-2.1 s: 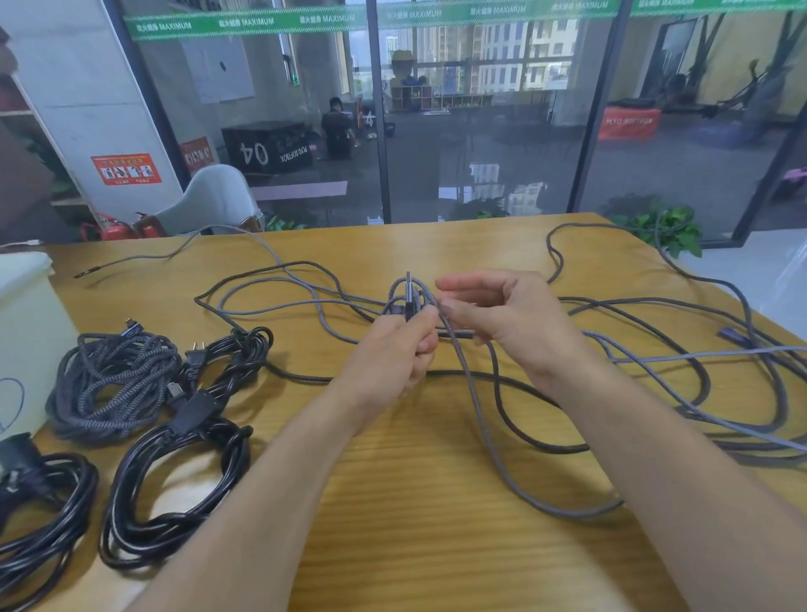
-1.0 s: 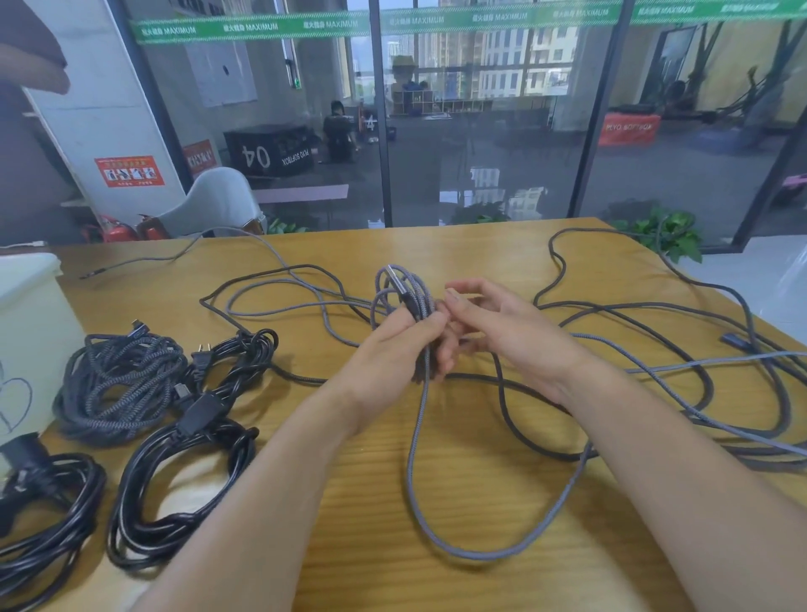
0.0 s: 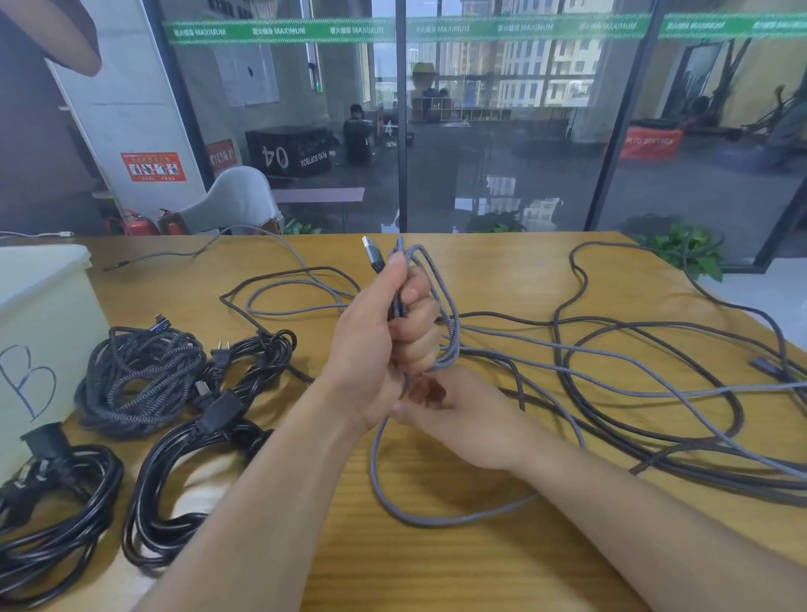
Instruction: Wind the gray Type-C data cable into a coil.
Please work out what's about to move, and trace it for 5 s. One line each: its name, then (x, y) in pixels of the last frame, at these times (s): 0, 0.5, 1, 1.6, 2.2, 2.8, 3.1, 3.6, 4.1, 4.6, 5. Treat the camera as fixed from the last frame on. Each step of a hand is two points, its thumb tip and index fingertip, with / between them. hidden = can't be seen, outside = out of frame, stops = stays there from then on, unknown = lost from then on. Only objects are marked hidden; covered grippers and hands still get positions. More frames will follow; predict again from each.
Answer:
gray braided Type-C cable: (431, 303) (432, 306) (418, 301) (432, 306) (462, 305) (431, 302) (411, 301) (392, 290) (425, 308) (485, 335) (479, 325)
left hand: (402, 261)/(406, 306) (404, 257)/(403, 305) (383, 251)/(380, 299) (404, 260)/(393, 307) (472, 316)/(455, 356) (453, 305)/(437, 351) (461, 300)/(429, 363) (428, 296)/(427, 328) (401, 262)/(406, 317) (474, 292)/(459, 375) (455, 282)/(460, 362)
right hand: (390, 406)/(417, 415) (498, 407)/(515, 414) (464, 384)/(458, 393) (508, 373)/(560, 397) (521, 316)/(492, 315) (499, 323)/(475, 285) (482, 334)/(456, 274) (464, 315)/(434, 314) (435, 379)/(454, 409) (512, 275)/(466, 277) (499, 273)/(486, 303)

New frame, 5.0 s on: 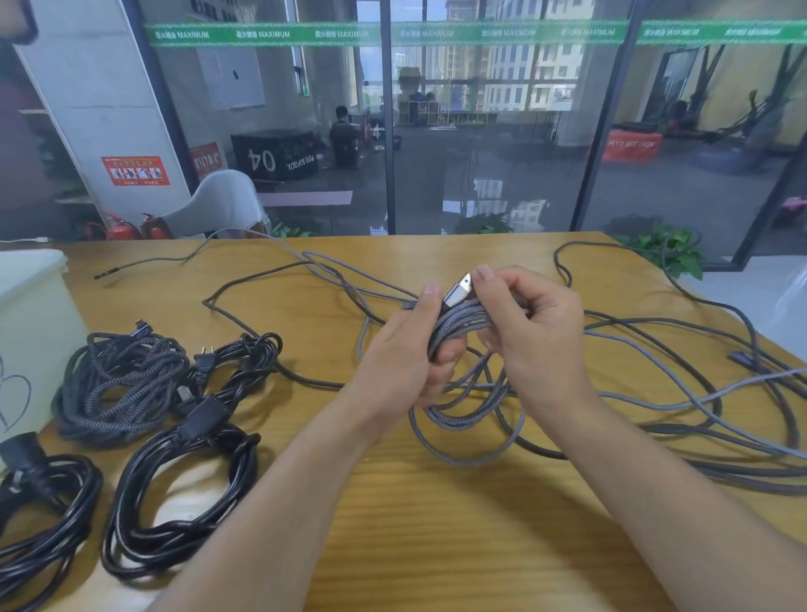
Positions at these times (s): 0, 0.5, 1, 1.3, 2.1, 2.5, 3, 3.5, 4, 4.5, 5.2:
gray braided Type-C cable: (462, 323) (471, 328) (476, 330) (467, 318) (391, 302) (419, 310) (426, 286) (433, 313) (381, 285) (395, 306) (413, 314)
left hand: (437, 281)/(443, 360) (455, 288)/(462, 362) (470, 297)/(468, 361) (451, 288)/(449, 348) (343, 246)/(355, 301) (393, 261)/(400, 320) (424, 280)/(419, 343) (487, 321)/(463, 367) (387, 291)/(388, 319) (374, 266)/(374, 310) (390, 277)/(371, 317)
right hand: (481, 272)/(468, 302) (483, 276)/(507, 329) (491, 276)/(503, 325) (482, 269)/(455, 292) (500, 350)/(517, 360) (478, 303)/(510, 326) (461, 312)/(436, 296) (450, 339)/(449, 301) (437, 349)/(431, 342) (485, 341)/(475, 339) (484, 320)/(478, 321)

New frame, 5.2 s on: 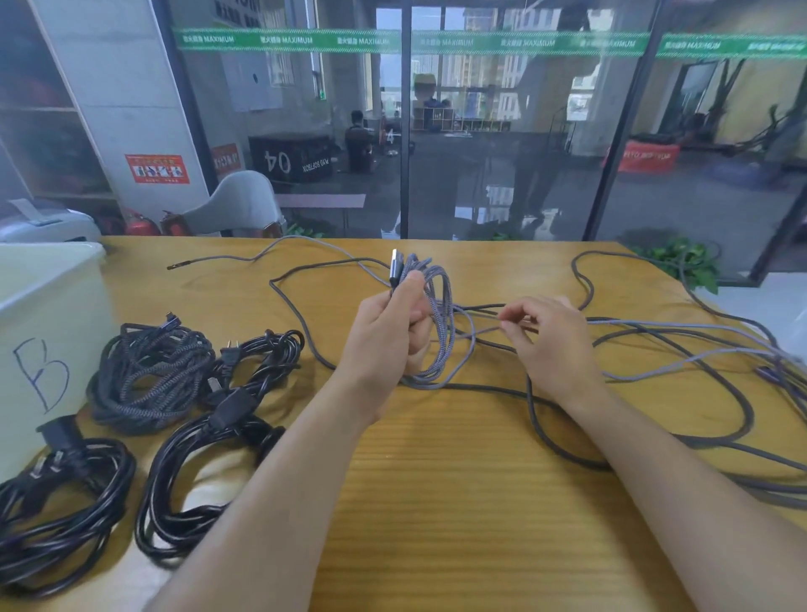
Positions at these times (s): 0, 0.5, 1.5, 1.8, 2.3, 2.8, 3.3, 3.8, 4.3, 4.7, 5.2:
gray braided Type-C cable: (435, 315) (432, 308) (448, 288) (438, 292) (434, 296) (374, 269) (388, 276) (437, 299) (410, 287) (454, 311) (448, 301)
left hand: (417, 278)/(397, 317) (396, 259)/(404, 316) (457, 287)/(441, 349) (453, 293)/(444, 345) (473, 312)/(470, 354) (398, 277)/(388, 308) (400, 265)/(409, 305) (428, 273)/(410, 319) (379, 254)/(373, 302) (450, 288)/(417, 329) (463, 305)/(444, 364)
right hand: (503, 325)/(498, 325) (431, 400)/(430, 398) (497, 309)/(468, 306) (475, 309)/(461, 303) (468, 314)/(448, 298) (483, 318)/(490, 355) (428, 390)/(417, 410) (428, 390)/(437, 422) (540, 354)/(554, 382) (540, 294)/(534, 324) (489, 307)/(474, 297)

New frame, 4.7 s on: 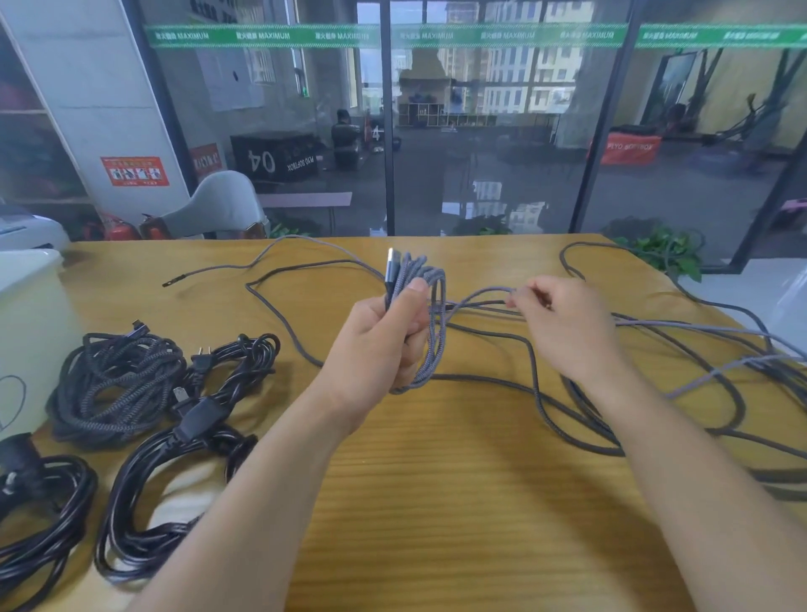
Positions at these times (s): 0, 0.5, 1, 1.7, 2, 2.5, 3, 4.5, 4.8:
gray braided Type-C cable: (429, 309) (422, 299) (400, 299) (381, 288) (427, 308) (432, 313) (425, 304) (366, 292) (427, 311)
left hand: (421, 285)/(389, 330) (437, 303)/(419, 365) (443, 297)/(406, 351) (382, 277)/(385, 316) (406, 280)/(398, 321) (405, 275)/(377, 324) (439, 308)/(406, 357) (359, 267)/(367, 306) (399, 271)/(390, 314)
right hand: (517, 289)/(512, 320) (465, 304)/(449, 294) (455, 330)/(421, 292) (398, 397)/(404, 442) (396, 394)/(442, 433) (525, 319)/(542, 334) (488, 293)/(469, 291) (395, 419)/(409, 472) (399, 414)/(446, 457)

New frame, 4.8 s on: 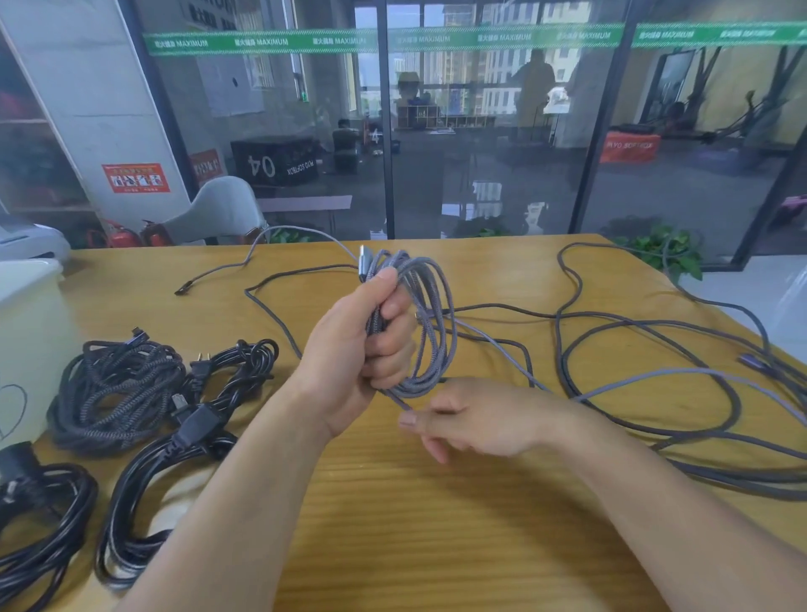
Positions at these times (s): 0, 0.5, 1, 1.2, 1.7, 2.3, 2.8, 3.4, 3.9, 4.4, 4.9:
gray braided Type-C cable: (422, 315) (428, 328) (416, 309) (414, 307) (378, 294) (360, 295) (400, 323) (383, 307) (428, 326) (379, 300) (342, 284)
left hand: (394, 276)/(385, 320) (414, 304)/(386, 339) (433, 326)/(399, 368) (432, 321)/(404, 362) (412, 291)/(390, 341) (387, 295)/(386, 326) (387, 282)/(388, 320) (346, 260)/(341, 302) (428, 306)/(397, 345) (398, 293)/(371, 335) (359, 277)/(345, 319)
right hand: (396, 418)/(444, 460) (536, 311)/(549, 324) (484, 300)/(456, 292) (461, 314)/(448, 291) (457, 340)/(429, 273) (437, 360)/(429, 397) (396, 402)/(425, 453) (527, 376)/(543, 401) (476, 310)/(504, 332) (512, 321)/(497, 331) (554, 357)/(547, 357)

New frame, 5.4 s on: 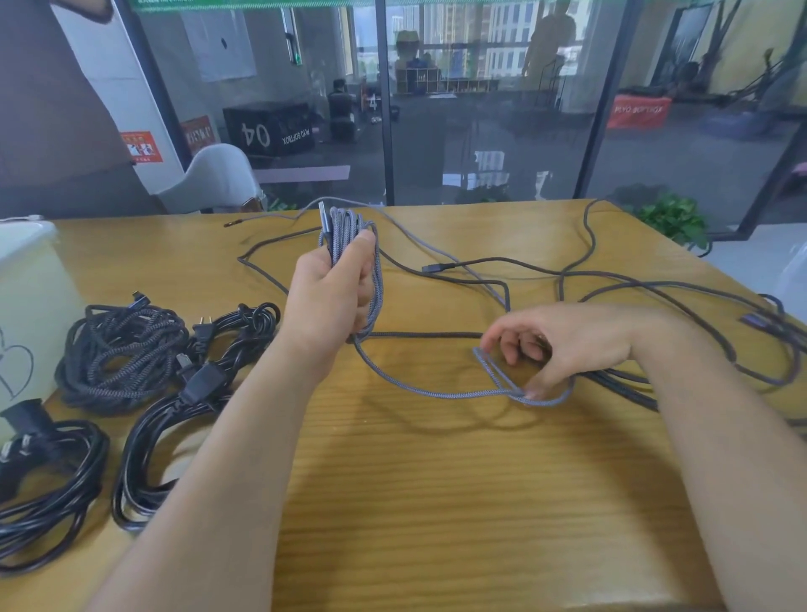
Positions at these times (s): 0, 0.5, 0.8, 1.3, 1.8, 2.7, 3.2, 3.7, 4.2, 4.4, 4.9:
gray braided Type-C cable: (356, 252) (343, 247) (337, 245) (431, 281) (380, 257) (359, 254) (386, 258) (402, 273) (362, 259) (361, 264) (403, 273)
left hand: (367, 238)/(354, 277) (353, 234)/(337, 269) (349, 233)/(334, 266) (480, 318)/(442, 328) (403, 270)/(385, 303) (384, 256)/(381, 284) (406, 267)/(406, 293) (420, 261)/(418, 303) (359, 226)/(363, 269) (358, 225)/(361, 267) (402, 243)/(393, 285)
right hand: (522, 401)/(481, 356) (492, 284)/(469, 288) (526, 234)/(521, 263) (462, 257)/(462, 279) (467, 283)/(454, 276) (576, 268)/(564, 265) (488, 262)/(480, 219) (476, 264)/(484, 275) (456, 376)/(445, 373) (452, 375)/(461, 386) (491, 284)/(524, 298)

